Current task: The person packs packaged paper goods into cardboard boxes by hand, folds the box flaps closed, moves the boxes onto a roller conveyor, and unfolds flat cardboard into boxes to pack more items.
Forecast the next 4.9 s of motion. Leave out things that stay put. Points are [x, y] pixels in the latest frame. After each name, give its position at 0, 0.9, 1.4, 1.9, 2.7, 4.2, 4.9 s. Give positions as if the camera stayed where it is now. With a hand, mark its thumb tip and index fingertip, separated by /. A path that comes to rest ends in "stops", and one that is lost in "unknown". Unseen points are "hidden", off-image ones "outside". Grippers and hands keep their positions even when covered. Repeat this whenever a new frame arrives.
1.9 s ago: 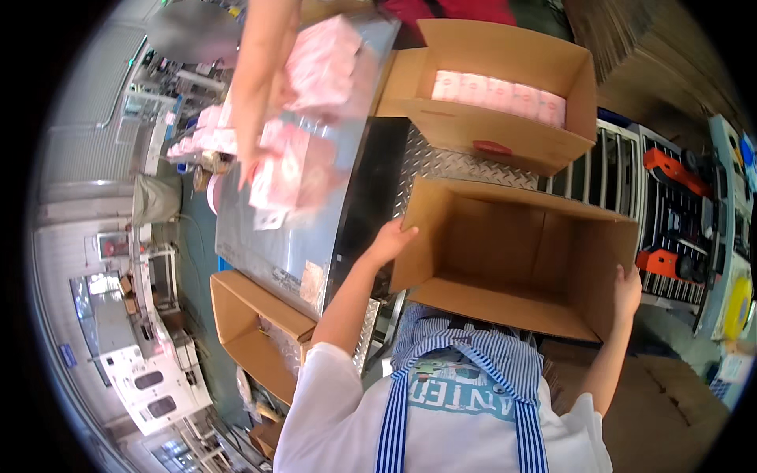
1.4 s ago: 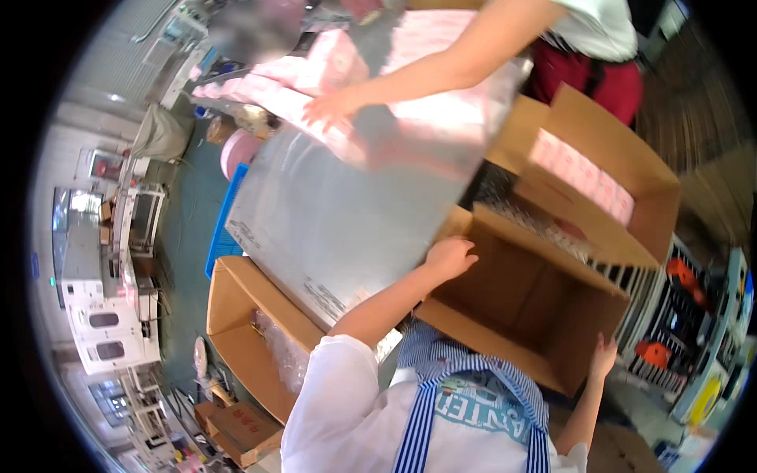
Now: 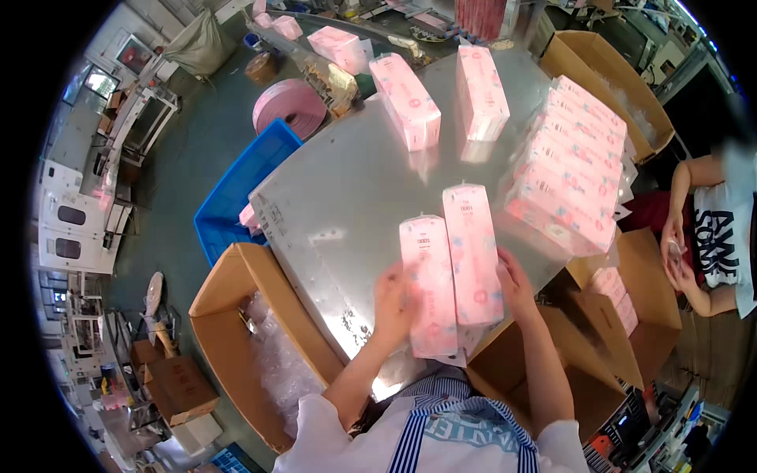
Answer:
pair of pink tissue packs: [452, 270] [519, 351] [500, 342] [514, 339] stops
three pink tissue packs: hidden hidden hidden [430, 190] [418, 259] [576, 383] [545, 370]
left hand: [424, 295]/[420, 270] [498, 371]/[510, 332] [518, 289]/[525, 269] [436, 248]/[414, 207] [420, 304]/[382, 283] [502, 331]/[514, 334] [527, 366]/[530, 357]
right hand: [499, 269]/[499, 253] [524, 376]/[538, 349] [515, 354]/[529, 337] [468, 245]/[464, 226] [440, 185]/[439, 128] [624, 424]/[619, 398] [554, 361]/[561, 355]

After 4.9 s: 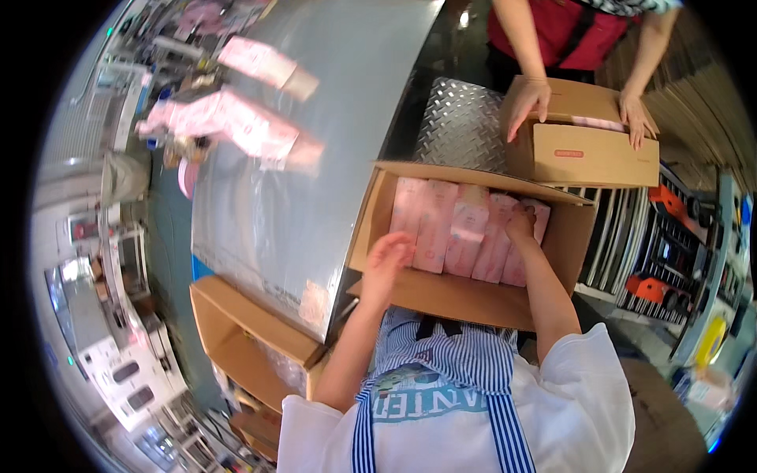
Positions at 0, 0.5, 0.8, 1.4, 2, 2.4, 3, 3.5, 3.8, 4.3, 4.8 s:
small clear plastic packet: hidden hidden hidden [279, 356] [402, 249] [430, 242] [452, 236] hidden hidden hidden hidden
pair of pink tissue packs: hidden hidden hidden hidden hidden hidden hidden hidden hidden [261, 143] [275, 135]
left hand: [400, 248]/[404, 237] [283, 345]/[278, 341] [325, 338]/[312, 339] [276, 352]/[282, 354] [384, 249]/[389, 248] [421, 228]/[417, 250] [395, 209]/[395, 208] [262, 209]/[261, 204] [276, 267]/[275, 264] [247, 346]/[237, 344] [235, 197]/[217, 175]
right hand: [509, 221]/[514, 210] [494, 225]/[488, 217] [510, 240]/[509, 234] [467, 226]/[466, 220] [414, 233]/[418, 238] [433, 228]/[432, 226] [451, 240]/[452, 236] [471, 276]/[475, 276] [471, 259]/[475, 259] [432, 240]/[436, 236] [299, 141]/[285, 101]

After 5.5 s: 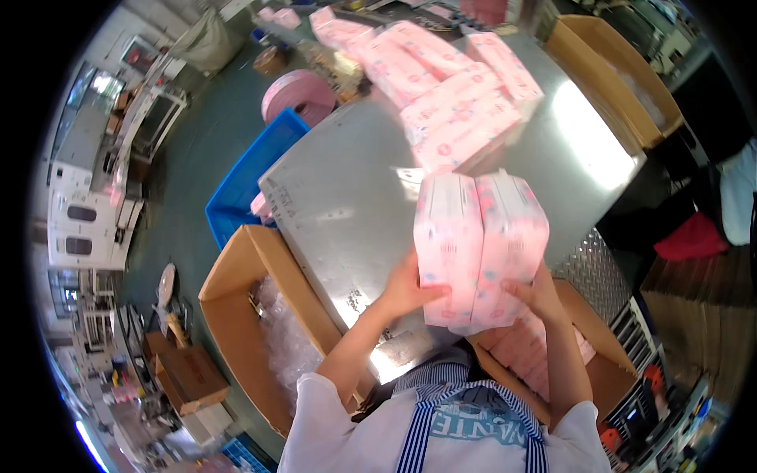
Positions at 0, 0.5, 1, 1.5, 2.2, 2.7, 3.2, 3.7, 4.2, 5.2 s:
brown cardboard box: [556, 355] [556, 355] [556, 355] [556, 355] [556, 355] [556, 355] [556, 355] [561, 366] [582, 380] [596, 392]
pair of pink tissue packs: [479, 248] [546, 370] [517, 333] [521, 331] [521, 331] [521, 331] [521, 331] [521, 331] [521, 331] hidden
three pink tissue packs: [455, 112] [455, 112] [476, 144] [490, 175] [498, 245] [595, 392] [583, 399] [614, 411] [614, 411] hidden
left hand: [444, 287]/[432, 243] [538, 360]/[541, 332] [464, 132]/[457, 112] [459, 183]/[453, 172] [414, 228]/[423, 221] [544, 347]/[547, 344] [495, 358]/[490, 353] [499, 355]/[500, 346] [546, 369]/[550, 351] [551, 358]/[542, 355]
right hand: [502, 283]/[515, 242] [563, 387]/[572, 377] [526, 350]/[546, 344] [544, 216]/[550, 205] [561, 283]/[550, 264] [603, 430]/[597, 413] [555, 394]/[563, 387] [593, 409]/[604, 401] [573, 414]/[591, 398] [620, 399]/[625, 405]

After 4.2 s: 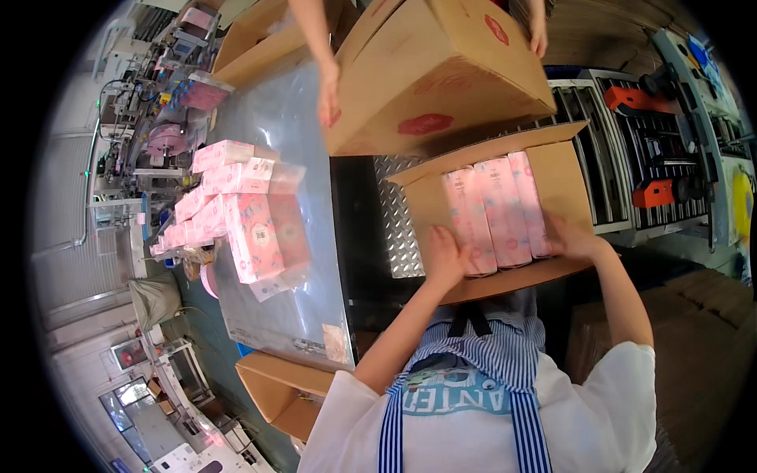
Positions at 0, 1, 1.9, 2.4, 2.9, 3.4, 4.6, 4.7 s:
brown cardboard box: [497, 215] [540, 202] [649, 138] [671, 133] [675, 133] hidden hidden hidden
left hand: [458, 245]/[445, 230] [460, 229]/[465, 232] [598, 144]/[580, 143] [623, 145]/[616, 149] [482, 246]/[479, 249] [460, 242]/[461, 242] [600, 283]/[624, 257] [609, 287]/[638, 270]
right hand: [545, 245]/[553, 209] [596, 167]/[612, 164] [651, 153]/[656, 140] [643, 179]/[656, 161] [669, 193]/[677, 182] unknown

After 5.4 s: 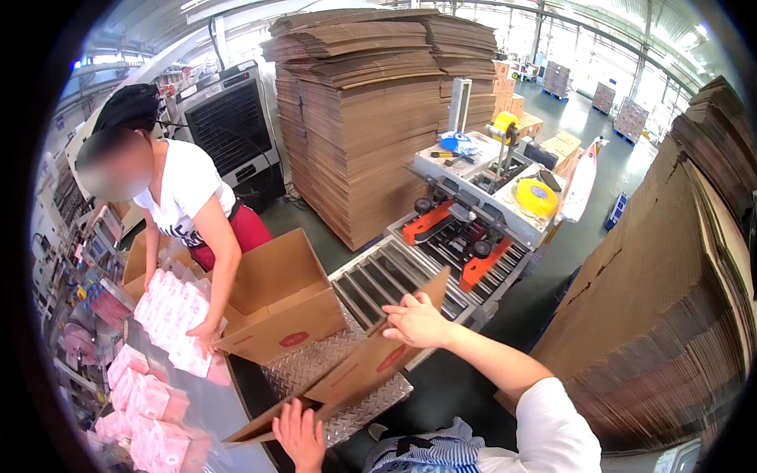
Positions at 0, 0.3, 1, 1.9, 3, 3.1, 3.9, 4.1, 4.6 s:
brown cardboard box: [355, 367] [337, 388] [381, 372] [368, 365] [348, 364] [347, 367] [334, 392] [322, 397] [255, 419]
left hand: [320, 424]/[307, 413] [327, 429]/[318, 441] [366, 390]/[374, 392] [361, 388]/[334, 370] [281, 402]/[288, 400] [273, 408]/[283, 405] [277, 416]/[274, 412] [188, 438]/[180, 433] [148, 452]/[144, 457]
right hand: [387, 335]/[396, 324] [412, 333]/[419, 313] [453, 406]/[440, 389] [404, 368]/[390, 354] [390, 353]/[374, 335] [390, 338]/[376, 315] [411, 351]/[410, 341] [339, 330]/[329, 305] [176, 376]/[152, 359]

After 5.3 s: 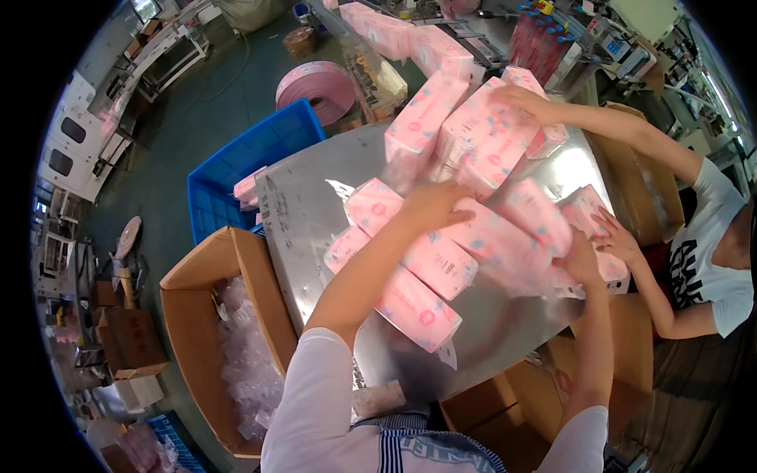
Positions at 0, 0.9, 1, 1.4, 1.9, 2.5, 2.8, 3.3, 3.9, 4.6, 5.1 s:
row of five pink tissue packs: [444, 254] [381, 359] [381, 357] [398, 356] [410, 337] [416, 335] [430, 345] [506, 417] [515, 425] [497, 420] [497, 420]
left hand: [464, 211]/[460, 192] [359, 310]/[353, 285] [318, 322]/[305, 300] [333, 387]/[319, 371] [314, 364]/[316, 357] [292, 327]/[313, 323] [293, 349]/[305, 330] [374, 361]/[387, 331] [470, 407]/[467, 390] [497, 404]/[503, 396] [282, 362]/[274, 340]
right hand: [554, 264]/[566, 229] [451, 321]/[455, 290] [443, 278]/[445, 247] [386, 172]/[384, 158] [536, 316]/[531, 299] [543, 310]/[527, 305] [545, 332]/[534, 311] [590, 449]/[589, 429] [527, 464]/[552, 454] [493, 421]/[510, 405] [504, 415]/[504, 409]

